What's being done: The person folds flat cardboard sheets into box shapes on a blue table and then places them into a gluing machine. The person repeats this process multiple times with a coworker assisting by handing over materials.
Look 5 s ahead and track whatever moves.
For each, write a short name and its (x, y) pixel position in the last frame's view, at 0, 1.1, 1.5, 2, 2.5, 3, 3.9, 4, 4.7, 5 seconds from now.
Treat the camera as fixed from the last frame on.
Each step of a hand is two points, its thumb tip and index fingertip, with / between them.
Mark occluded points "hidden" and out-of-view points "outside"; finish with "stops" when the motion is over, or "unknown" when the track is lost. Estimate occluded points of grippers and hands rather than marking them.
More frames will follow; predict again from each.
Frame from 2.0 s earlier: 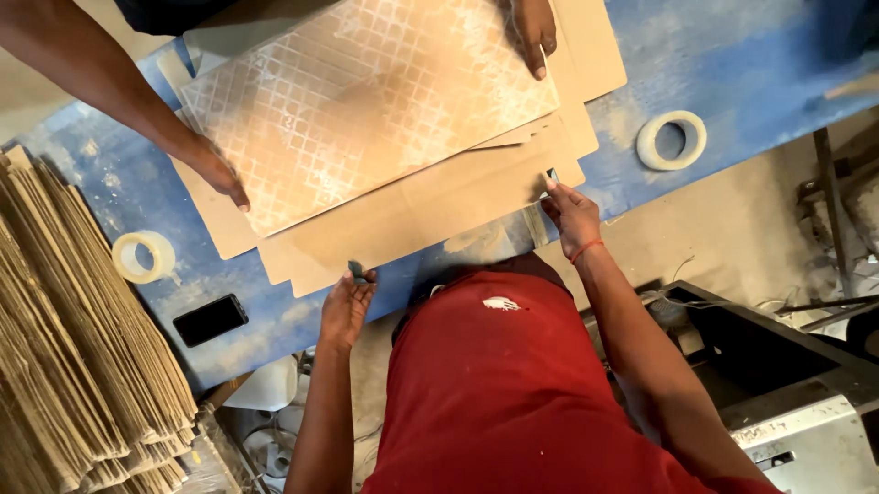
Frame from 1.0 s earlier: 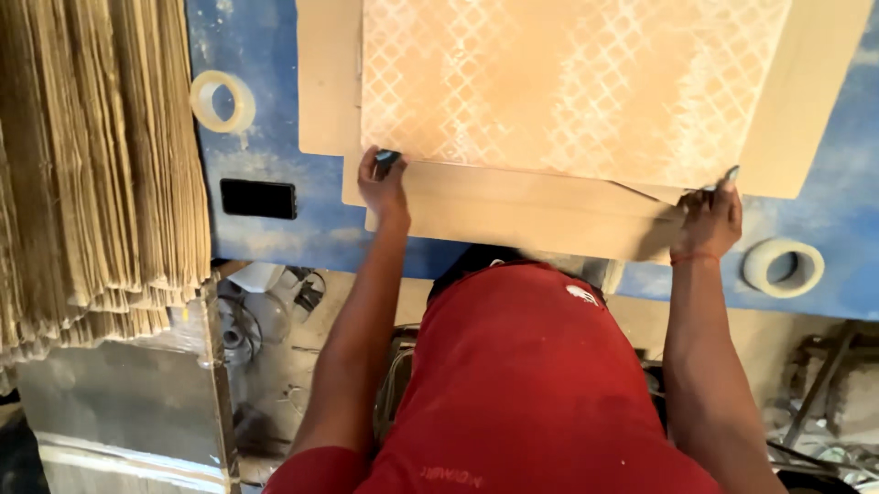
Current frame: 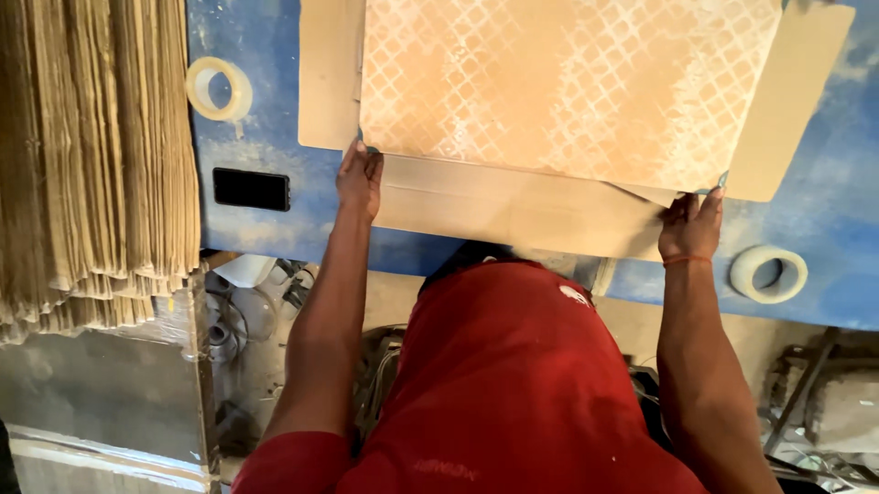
yellow cardboard box blank: (556, 82) (536, 56) (523, 60) (571, 24) (550, 80) (567, 71) (681, 394) (694, 425) outside outside
stack of lattice-backed tiles: (560, 71) (560, 71) (560, 71) (573, 23) (554, 80) (568, 74) (677, 401) (693, 428) outside outside
left hand: (361, 145)/(362, 135) (381, 122)/(364, 103) (419, 79)/(355, 87) (462, 119)/(410, 64) (410, 94)/(396, 85) outside unknown
right hand: (725, 191)/(708, 185) (697, 156)/(723, 125) (703, 165)/(692, 143) (708, 149)/(718, 126) (706, 154)/(737, 118) (713, 172)/(766, 135) outside outside outside outside

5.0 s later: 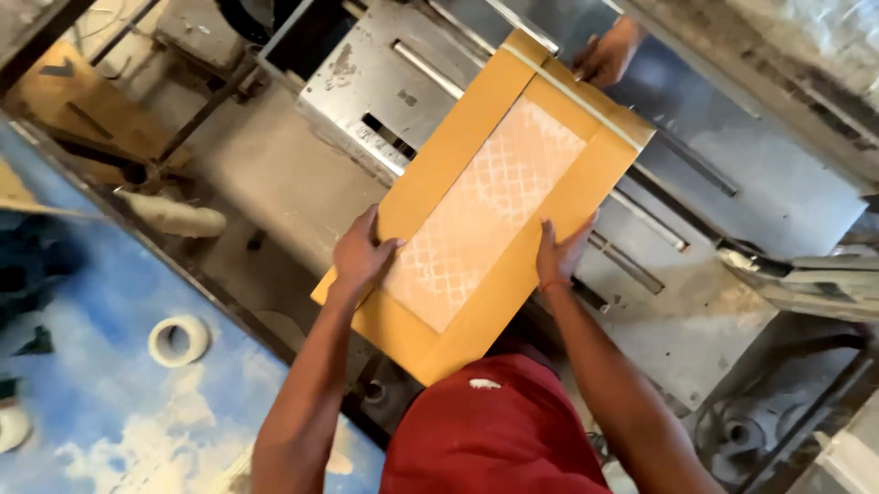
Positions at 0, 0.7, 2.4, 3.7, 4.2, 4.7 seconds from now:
stack of lattice-backed tiles: (481, 213) (496, 222) hidden hidden hidden hidden
dark teal corner protector: hidden hidden hidden (113, 228) (99, 243) (200, 426)
dark teal corner protector: hidden hidden hidden (97, 222) (84, 240) (221, 381)
left hand: (402, 242)/(375, 203) (368, 288)/(325, 289) (408, 317)/(406, 327) (310, 324)/(334, 329) (232, 323)/(240, 335) (209, 410)/(197, 422)

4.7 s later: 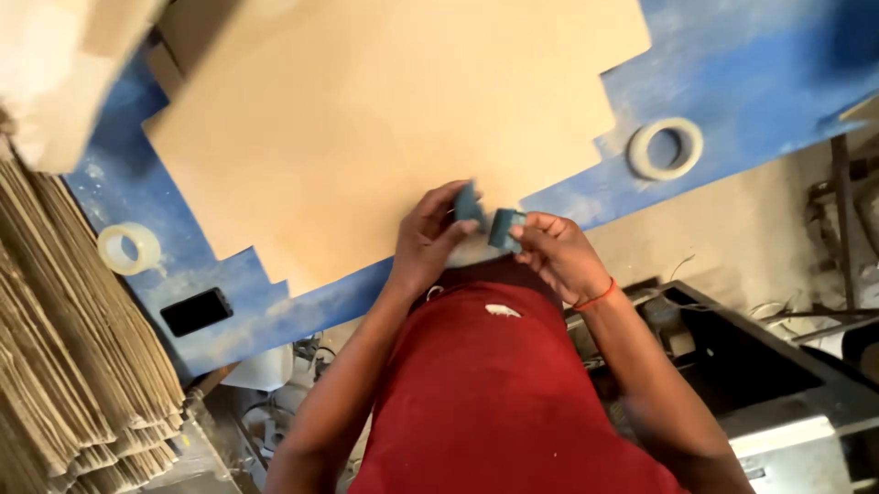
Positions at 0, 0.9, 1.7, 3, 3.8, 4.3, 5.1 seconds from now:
dark teal corner protector: (468, 206) (379, 242) (326, 270) (271, 248) (277, 239) (277, 226) (309, 238)
dark teal corner protector: (505, 229) (495, 231) (600, 94) (564, 104) (570, 108) (580, 104) (592, 113)
left hand: (479, 235)/(475, 194) (368, 245)/(378, 240) (307, 277)/(320, 273) (270, 252)/(273, 244) (274, 243)/(278, 236) (272, 231)/(274, 229) (295, 237)/(289, 233)
right hand: (523, 230)/(517, 231) (502, 235)/(492, 225) (609, 93)/(590, 107) (572, 101)/(563, 95) (575, 107)/(571, 96) (587, 100)/(595, 98) (593, 122)/(599, 106)

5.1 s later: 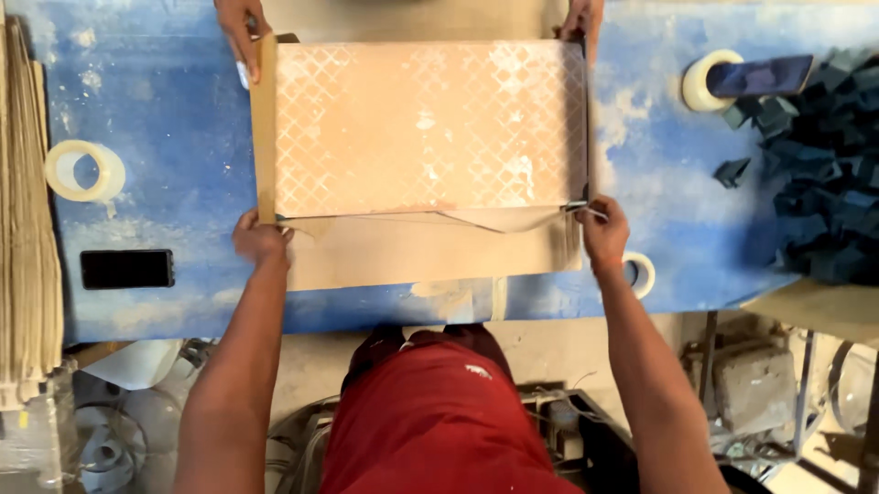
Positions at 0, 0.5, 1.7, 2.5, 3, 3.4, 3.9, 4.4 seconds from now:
yellow cardboard box blank: (429, 144) (363, 125) (333, 155) (433, 253) (549, 363) (645, 493) outside outside
stack of lattice-backed tiles: (430, 128) (430, 128) (351, 163) (425, 249) (532, 348) (626, 463) outside (643, 489)
left hand: (267, 212)/(262, 206) (257, 201)/(202, 200) (187, 177)/(187, 151) (249, 147)/(263, 152) (450, 155)/(448, 158) (641, 289)/(626, 287) (689, 410)/(725, 424) (664, 413)/(705, 420)
right hand: (578, 211)/(586, 200) (535, 213)/(528, 198) (494, 221)/(512, 196) (517, 287)/(537, 263) (557, 444)/(578, 436) outside (581, 469)/outside (584, 461)/(559, 486)

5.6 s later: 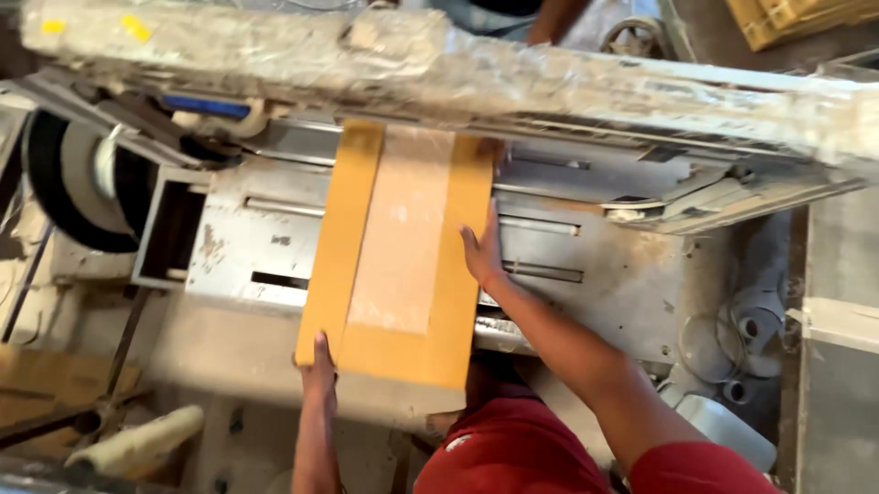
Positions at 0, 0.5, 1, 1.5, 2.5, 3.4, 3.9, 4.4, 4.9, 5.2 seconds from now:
yellow cardboard box blank: (401, 240) (393, 198) (510, 27) outside hidden hidden hidden hidden hidden hidden
stack of lattice-backed tiles: (401, 231) (393, 203) (513, 20) outside hidden hidden hidden hidden hidden hidden
dark teal corner protector: hidden hidden hidden hidden hidden (4, 276) (15, 307) (274, 425) (399, 459) outside
dark teal corner protector: hidden hidden hidden hidden hidden hidden outside (234, 403) (282, 412) (273, 410)
left hand: (320, 336)/(318, 336) (338, 318)/(293, 333) (469, 170)/(449, 142) (371, 231)/(353, 225) (263, 315)/(272, 322) (265, 307)/(277, 314) (184, 323)/(173, 354) (288, 414)/(273, 444) (392, 449)/(391, 454) outside
right hand: (460, 229)/(489, 200) (445, 301)/(474, 265) (539, 149)/(579, 134) (448, 90)/(460, 41) (2, 276)/outside (16, 272)/(9, 281) (1, 292)/(2, 298) (235, 387)/(234, 384) (292, 400)/(283, 399) (268, 382)/(277, 398)

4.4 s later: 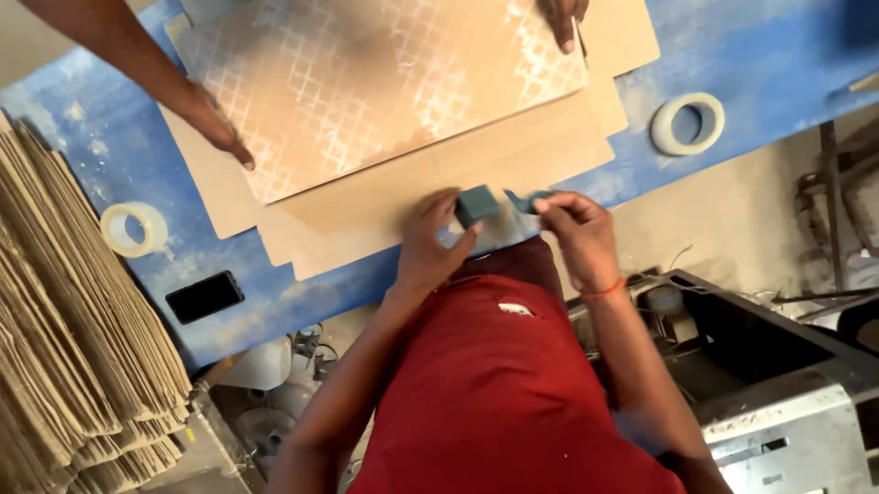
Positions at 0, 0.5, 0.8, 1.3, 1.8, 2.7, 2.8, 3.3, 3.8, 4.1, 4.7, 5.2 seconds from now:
yellow cardboard box blank: (412, 117) (412, 117) (412, 117) (412, 117) (412, 117) (412, 117) (412, 117) (412, 117) (412, 117) (412, 117) (432, 85) (392, 87)
dark teal corner protector: (477, 206) (357, 225) (279, 236) (291, 212) (292, 209) (299, 205) (297, 208) (301, 213) (294, 212) (290, 210) (317, 192) hidden
dark teal corner protector: (529, 202) (488, 313) (497, 311) (613, 94) (618, 96) (622, 80) (614, 83) (617, 72) (619, 82) (612, 57) (645, 51) hidden
left hand: (476, 231)/(460, 193) (370, 233)/(364, 216) (284, 241)/(280, 233) (292, 214)/(289, 204) (293, 211)/(286, 200) (297, 208)/(296, 201) (297, 211)/(296, 202) (302, 218)/(300, 209) (291, 211)/(290, 204) (292, 212)/(291, 205) (314, 195)/(303, 199) (321, 194)/(269, 211)
right hand: (541, 207)/(544, 206) (490, 314)/(497, 303) (524, 323)/(503, 306) (624, 102)/(626, 94) (637, 88)/(610, 91) (638, 78)/(597, 93) (635, 80)/(596, 91) (628, 75)/(623, 71) (632, 82)/(617, 76) (632, 58)/(592, 70) (647, 45)/(684, 37) (595, 96)/(599, 49)

